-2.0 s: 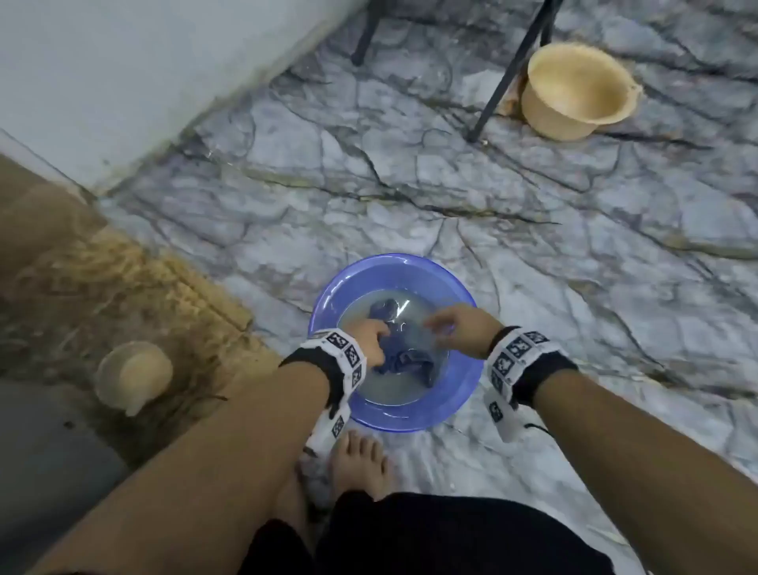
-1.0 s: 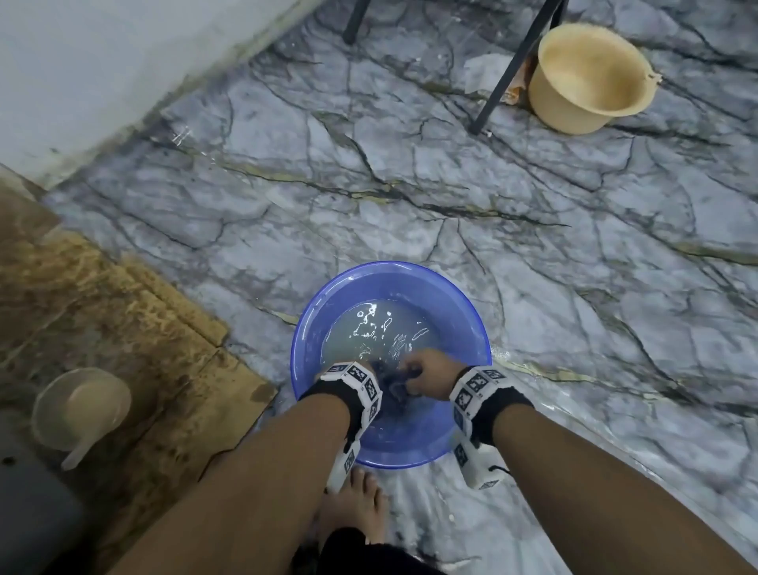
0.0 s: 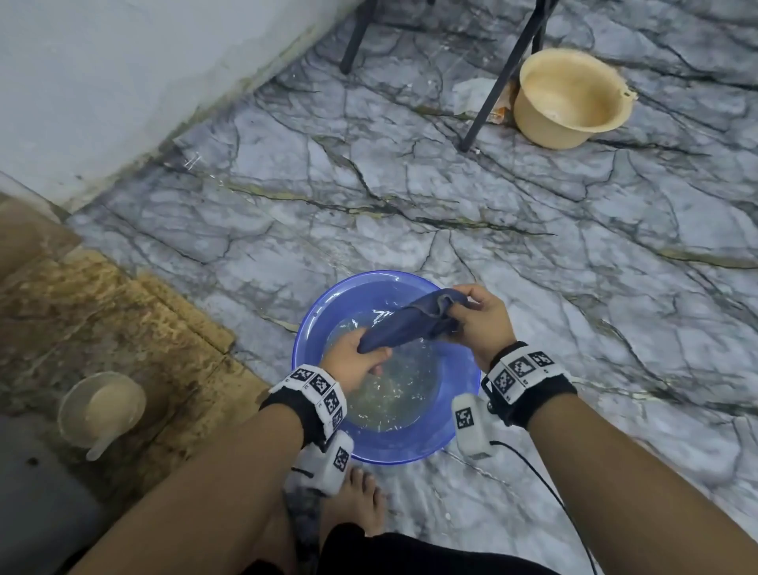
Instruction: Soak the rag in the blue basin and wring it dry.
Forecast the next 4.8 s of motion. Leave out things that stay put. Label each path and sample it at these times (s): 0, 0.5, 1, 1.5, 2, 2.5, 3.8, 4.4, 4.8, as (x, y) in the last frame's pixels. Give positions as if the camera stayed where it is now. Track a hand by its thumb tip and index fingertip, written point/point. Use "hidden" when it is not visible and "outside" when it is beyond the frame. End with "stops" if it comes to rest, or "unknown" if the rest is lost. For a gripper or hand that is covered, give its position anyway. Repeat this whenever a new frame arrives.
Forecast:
dark blue rag: (412, 319) (381, 333) (386, 347) (392, 348) (386, 349) (390, 348) (380, 350) (393, 356) (394, 357)
left hand: (389, 347)/(382, 345) (394, 325)/(392, 313) (401, 367)/(402, 345) (391, 361)/(390, 323) (389, 344)/(393, 324) (394, 366)/(402, 338) (394, 359)/(383, 370) (389, 361)/(397, 337) (388, 369)/(398, 362)
right hand: (445, 310)/(445, 300) (391, 369)/(372, 343) (391, 359)/(372, 321) (400, 354)/(388, 345) (390, 354)/(386, 312) (396, 359)/(389, 321) (384, 363)/(379, 320) (382, 370)/(371, 361) (400, 374)/(396, 330)

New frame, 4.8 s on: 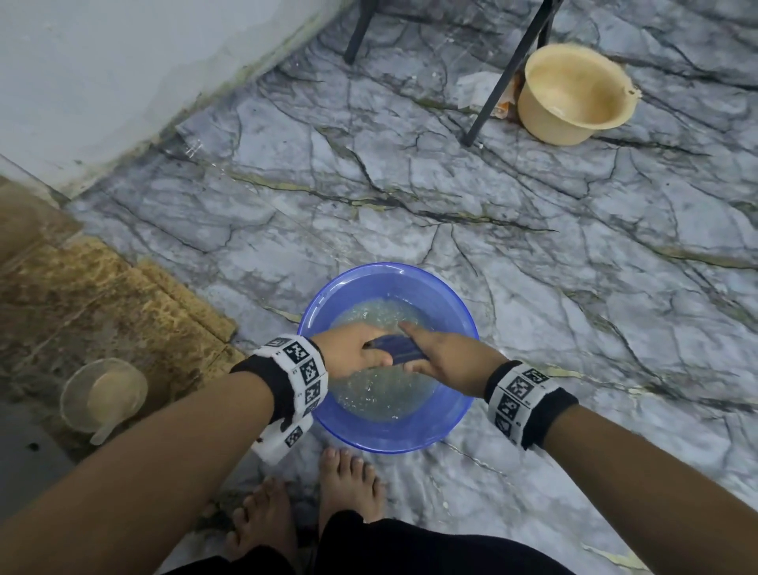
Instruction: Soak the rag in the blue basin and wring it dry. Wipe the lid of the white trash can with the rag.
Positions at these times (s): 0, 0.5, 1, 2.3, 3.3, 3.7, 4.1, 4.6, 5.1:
dark blue rag: (397, 347) (399, 340) (404, 288) hidden outside outside outside outside outside
left hand: (391, 359)/(400, 353) (392, 348)/(406, 318) (379, 308)/(398, 269) unknown
right hand: (403, 364)/(399, 322) (406, 345)/(393, 341) (422, 311)/(415, 270) unknown

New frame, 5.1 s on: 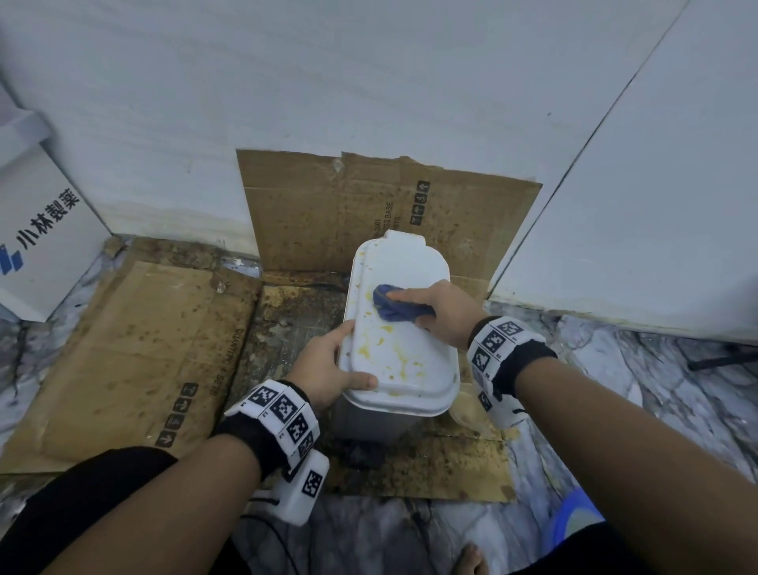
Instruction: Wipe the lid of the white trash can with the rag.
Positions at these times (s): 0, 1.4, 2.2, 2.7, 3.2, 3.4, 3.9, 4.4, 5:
dark blue rag: (397, 306) (395, 363) (434, 334) (434, 293) (385, 240) (376, 241) (362, 273) (362, 330) (391, 384)
left hand: (384, 383)/(362, 321) (367, 372)/(357, 320) (376, 387)/(359, 325) (379, 390)/(359, 325) (378, 385)/(358, 322) (377, 385)/(358, 321) (374, 386)/(358, 326) (376, 392)/(360, 332) (373, 410)/(358, 332)
right hand: (419, 314)/(390, 294) (421, 325)/(434, 314) (447, 335)/(434, 313) (438, 296)/(430, 278) (389, 240)/(384, 232) (383, 245)/(374, 231) (378, 273)/(362, 269) (387, 335)/(358, 331) (413, 383)/(390, 385)

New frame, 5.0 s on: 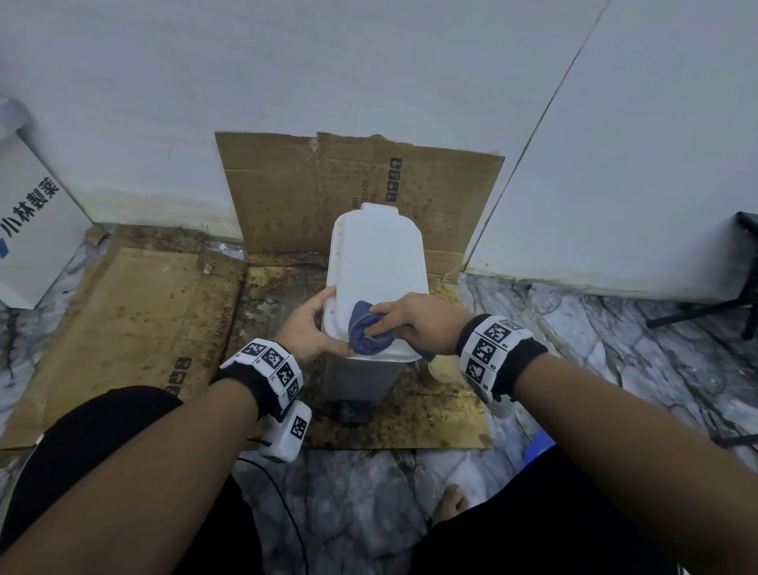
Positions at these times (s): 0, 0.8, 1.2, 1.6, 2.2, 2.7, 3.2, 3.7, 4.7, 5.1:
dark blue rag: (370, 331) (439, 331) (422, 328) (401, 311) (370, 209) (367, 212) (375, 245) (379, 294) (417, 360) (371, 340)
white trash can: (374, 299) (374, 299) (364, 294) (339, 290) (324, 283) (324, 282) (325, 286) (329, 288) (328, 288) (313, 288)
left hand: (355, 354)/(339, 291) (390, 307)/(370, 272) (382, 299)/(372, 273) (357, 295)/(336, 272) (338, 291)/(321, 260) (337, 291)/(321, 259) (339, 289)/(321, 260) (350, 292)/(333, 258) (347, 292)/(329, 258) (326, 285)/(306, 260)
right hand: (389, 328)/(369, 332) (443, 321)/(432, 297) (418, 304)/(422, 296) (398, 277)/(399, 277) (367, 201)/(360, 193) (358, 199)/(345, 193) (368, 231)/(364, 214) (375, 278)/(369, 256) (401, 335)/(379, 324) (375, 314)/(371, 291)

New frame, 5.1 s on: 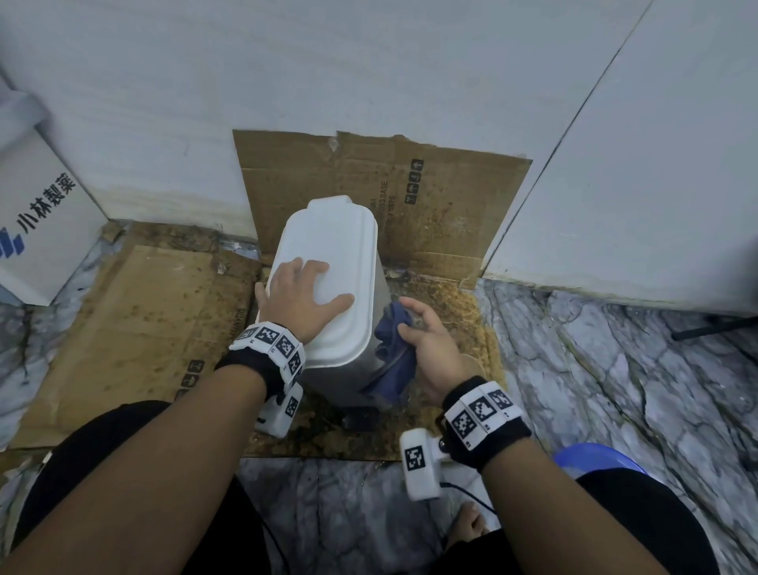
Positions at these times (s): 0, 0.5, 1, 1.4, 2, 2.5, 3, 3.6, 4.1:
dark blue rag: (393, 356) (368, 334) (361, 285) (358, 208) (351, 201) (373, 264) (401, 354) (426, 406) (374, 404)
white trash can: (333, 296) (317, 292) (307, 289) (312, 288) (319, 288) (324, 291) (346, 297) (395, 309) (395, 307)
left hand: (348, 295)/(326, 268) (329, 291)/(309, 264) (320, 292)/(301, 265) (324, 293)/(306, 264) (330, 285)/(318, 266) (335, 282)/(323, 266) (371, 294)/(353, 268) (401, 335)/(398, 282) (389, 327)/(395, 284)
right hand: (398, 328)/(394, 303) (366, 301)/(358, 291) (354, 263)/(349, 252) (360, 204)/(353, 195) (352, 198)/(341, 197) (365, 246)/(359, 235) (392, 330)/(385, 308) (427, 377)/(430, 355) (368, 378)/(367, 355)

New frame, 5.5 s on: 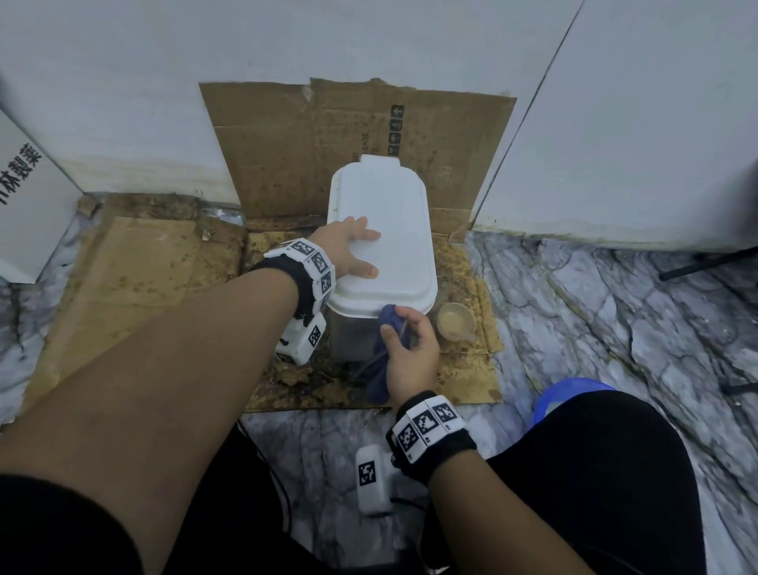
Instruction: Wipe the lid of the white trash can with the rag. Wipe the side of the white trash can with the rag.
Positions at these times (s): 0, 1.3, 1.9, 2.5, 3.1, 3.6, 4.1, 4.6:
dark blue rag: (386, 347) (373, 349) (373, 335) (411, 318) (355, 307) (403, 329) (385, 285) (344, 298)
left hand: (374, 272)/(376, 231) (374, 271)/(376, 231) (375, 270)/(377, 231) (369, 268)/(376, 232) (366, 267)/(374, 231) (370, 269)/(375, 232) (371, 272)/(377, 232) (346, 289)/(328, 242)
right hand: (387, 326)/(395, 311) (378, 317)/(386, 299) (381, 302)/(387, 292) (412, 314)/(411, 298) (365, 307)/(352, 295) (412, 295)/(407, 279) (398, 272)/(395, 237) (363, 278)/(353, 256)

